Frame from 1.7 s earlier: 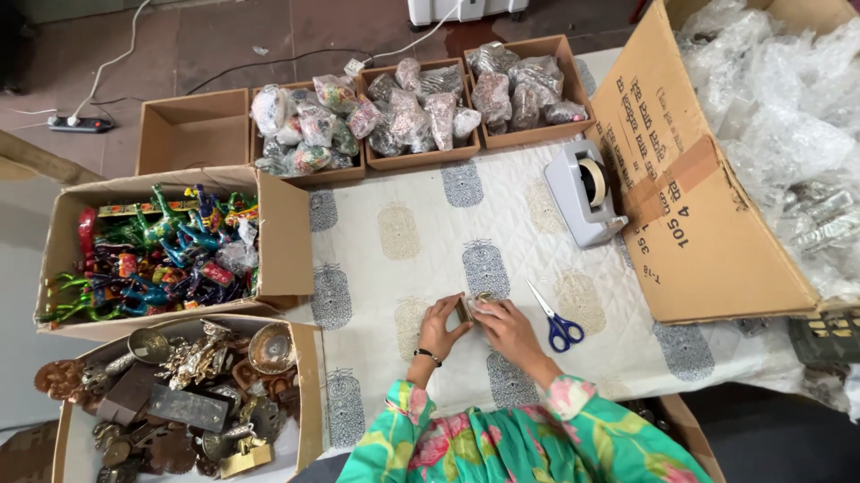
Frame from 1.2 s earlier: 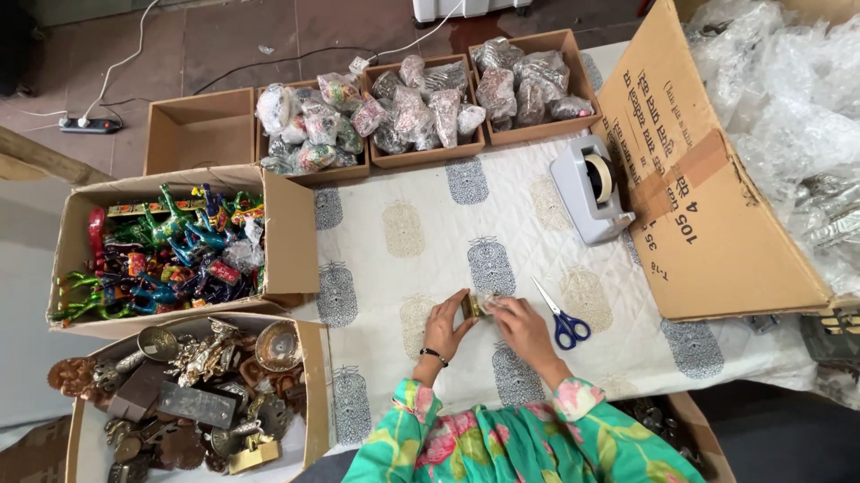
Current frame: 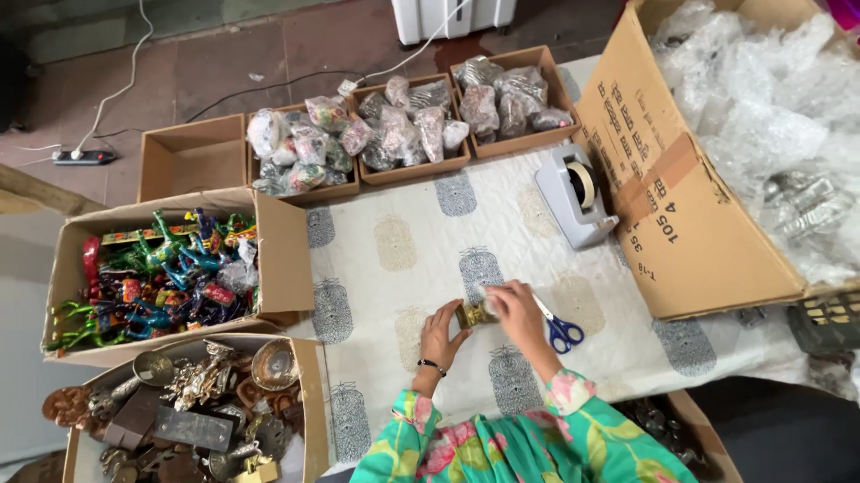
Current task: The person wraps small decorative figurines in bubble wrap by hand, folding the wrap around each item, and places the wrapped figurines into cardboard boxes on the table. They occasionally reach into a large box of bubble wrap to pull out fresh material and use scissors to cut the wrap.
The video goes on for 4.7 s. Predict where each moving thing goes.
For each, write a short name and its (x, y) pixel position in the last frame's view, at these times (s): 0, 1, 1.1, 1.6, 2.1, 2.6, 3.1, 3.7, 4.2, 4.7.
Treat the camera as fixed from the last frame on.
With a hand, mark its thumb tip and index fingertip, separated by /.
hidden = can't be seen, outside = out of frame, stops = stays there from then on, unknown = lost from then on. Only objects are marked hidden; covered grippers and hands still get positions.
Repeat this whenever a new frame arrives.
small brass figurine: (474, 314) (476, 315) (477, 315) (473, 315) (472, 315) (479, 315) (482, 312) (477, 314) (471, 336) (472, 312)
small grey cleaning rag: (489, 302) (483, 295) (493, 316) (483, 320) (482, 320) (503, 307) (515, 326) (511, 320) (513, 322) (503, 311)
left hand: (469, 333)/(459, 300) (468, 334)/(461, 299) (467, 334)/(461, 300) (468, 334)/(461, 301) (469, 334)/(461, 301) (468, 333)/(460, 300) (472, 333)/(462, 300) (464, 322)/(466, 301) (464, 350)/(460, 315) (470, 332)/(454, 302)
right hand: (489, 303)/(486, 295) (488, 301)/(480, 292) (502, 316)/(492, 302) (491, 326)/(482, 309) (492, 321)/(480, 305) (507, 310)/(495, 294) (517, 320)/(507, 303) (516, 316)/(507, 300) (516, 315)/(508, 299) (501, 314)/(497, 294)

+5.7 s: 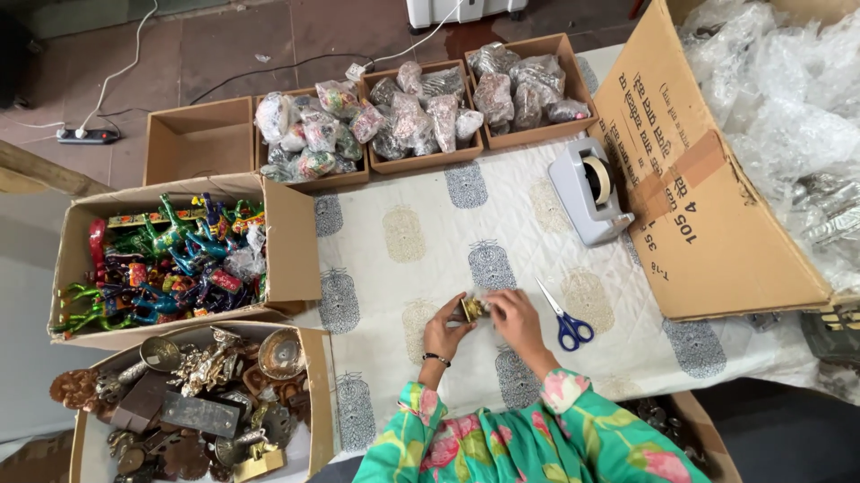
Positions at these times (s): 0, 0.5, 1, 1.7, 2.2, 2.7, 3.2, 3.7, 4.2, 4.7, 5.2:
small grey cleaning rag: (488, 306) (501, 295) (493, 285) (510, 301) (518, 300) (504, 290) (496, 287) (483, 332) (468, 310) (488, 311) (493, 299)
right hand: (493, 306)/(488, 296) (503, 300)/(495, 286) (499, 292)/(489, 281) (507, 306)/(507, 291) (516, 298)/(516, 285) (510, 289)/(502, 276) (502, 290)/(493, 276) (492, 339)/(477, 325) (482, 329)/(466, 311) (493, 306)/(480, 288) (497, 306)/(482, 288)

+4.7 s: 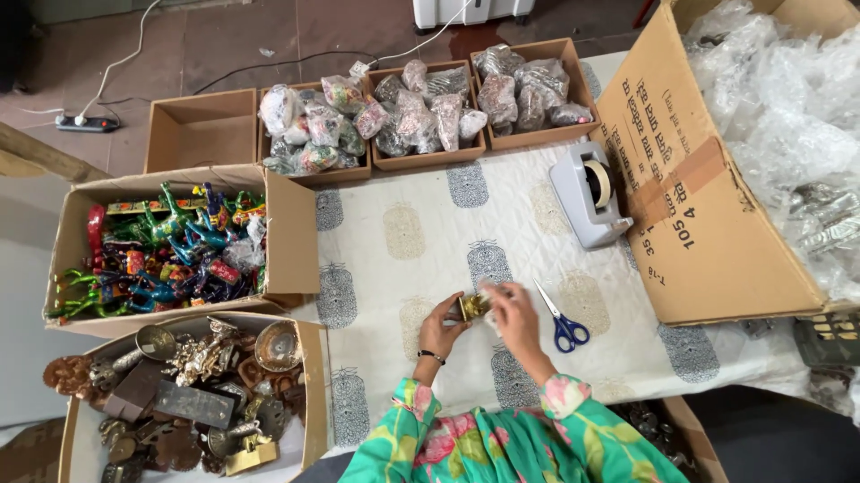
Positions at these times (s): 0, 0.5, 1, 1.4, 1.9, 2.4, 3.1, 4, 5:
small brass figurine: (474, 307) (475, 307) (477, 305) (479, 307) (474, 308) (495, 306) (494, 303) (470, 303) (468, 306)
small grey cleaning rag: (490, 313) (495, 301) (495, 317) (500, 325) (491, 321) (499, 338) (492, 330) (490, 307) (481, 301)
left hand: (470, 326)/(460, 292) (471, 324)/(462, 292) (472, 326)/(459, 290) (475, 322)/(462, 295) (472, 326)/(460, 301) (490, 336)/(489, 311) (486, 326)/(478, 300) (469, 320)/(456, 288) (468, 324)/(458, 293)
right hand: (495, 307)/(483, 289) (499, 308)/(484, 289) (504, 316)/(491, 296) (504, 310)/(497, 292) (494, 308)/(492, 291) (511, 333)/(501, 312) (500, 318)/(499, 304) (501, 312)/(491, 290) (490, 308)/(480, 294)

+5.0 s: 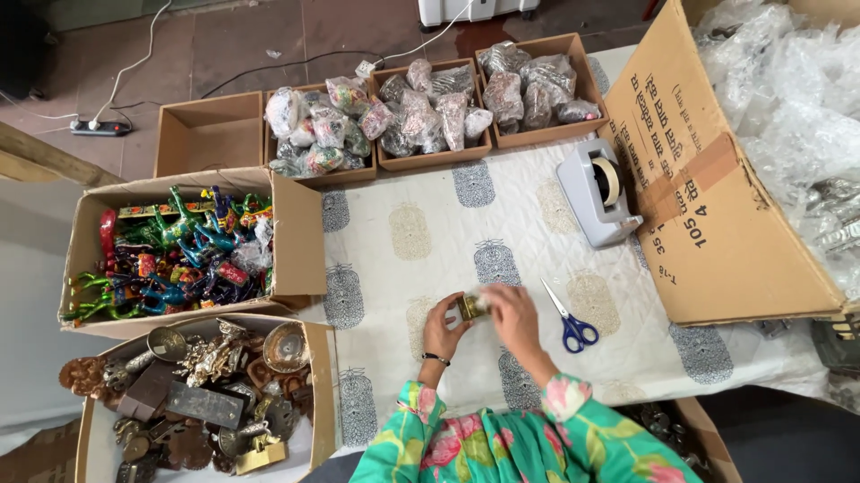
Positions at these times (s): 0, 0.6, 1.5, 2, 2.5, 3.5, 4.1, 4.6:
small grey cleaning rag: (485, 301) (484, 310) (489, 309) (476, 308) (499, 329) (504, 332) (505, 305) (501, 314)
left hand: (472, 324)/(462, 293) (471, 324)/(462, 293) (473, 324)/(463, 292) (473, 326)/(463, 294) (478, 315)/(456, 292) (485, 339)/(473, 311) (478, 324)/(462, 292) (473, 328)/(462, 291)
right hand: (494, 308)/(484, 294) (493, 321)/(486, 305) (501, 320)/(491, 304) (490, 317)/(477, 301) (512, 345)/(500, 333) (511, 342)/(502, 329) (514, 316)/(507, 299) (511, 329)/(497, 318)

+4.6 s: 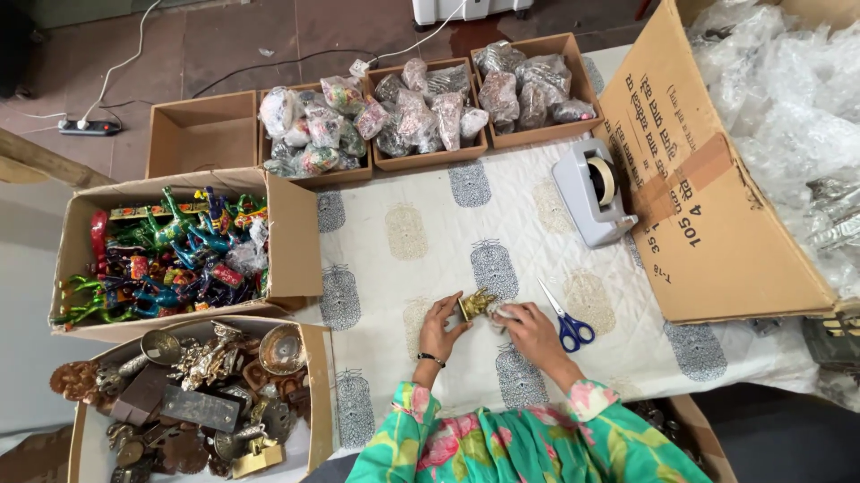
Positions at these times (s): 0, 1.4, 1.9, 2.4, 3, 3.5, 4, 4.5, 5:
small grey cleaning rag: (499, 314) (473, 299) (495, 307) (493, 311) (487, 291) (486, 302) (476, 303) (476, 301) (625, 271)
left hand: (471, 327)/(460, 291) (470, 326)/(459, 291) (470, 328)/(461, 293) (470, 328)/(461, 293) (470, 329)/(461, 293) (473, 328)/(462, 300) (466, 325)/(458, 320) stops
right hand: (509, 329)/(495, 318) (490, 307)/(471, 291) (504, 314)/(491, 294) (505, 315)/(496, 296) (498, 295)/(486, 281) (499, 302)/(488, 287) (485, 311)/(475, 296) (489, 307)/(482, 293) (624, 281)/(633, 270)

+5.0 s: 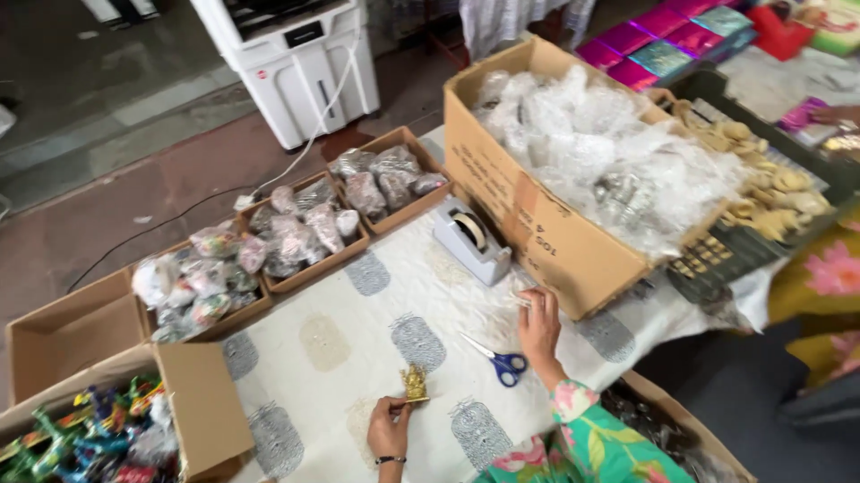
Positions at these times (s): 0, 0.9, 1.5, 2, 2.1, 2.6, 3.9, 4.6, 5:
small grey cleaning rag: (519, 301) (538, 306) stops
clear bubble wrap sheet: hidden hidden (607, 144) (597, 141) (600, 136) (666, 150) (609, 153) hidden hidden
right hand: (521, 310)/(522, 298) (646, 195)/(640, 180) (591, 199)/(568, 179) (632, 149)/(630, 135) (642, 147)/(640, 132) (736, 159)/(765, 153) (570, 227)/(569, 219) (566, 146)/(570, 139) (610, 124)/(602, 112)

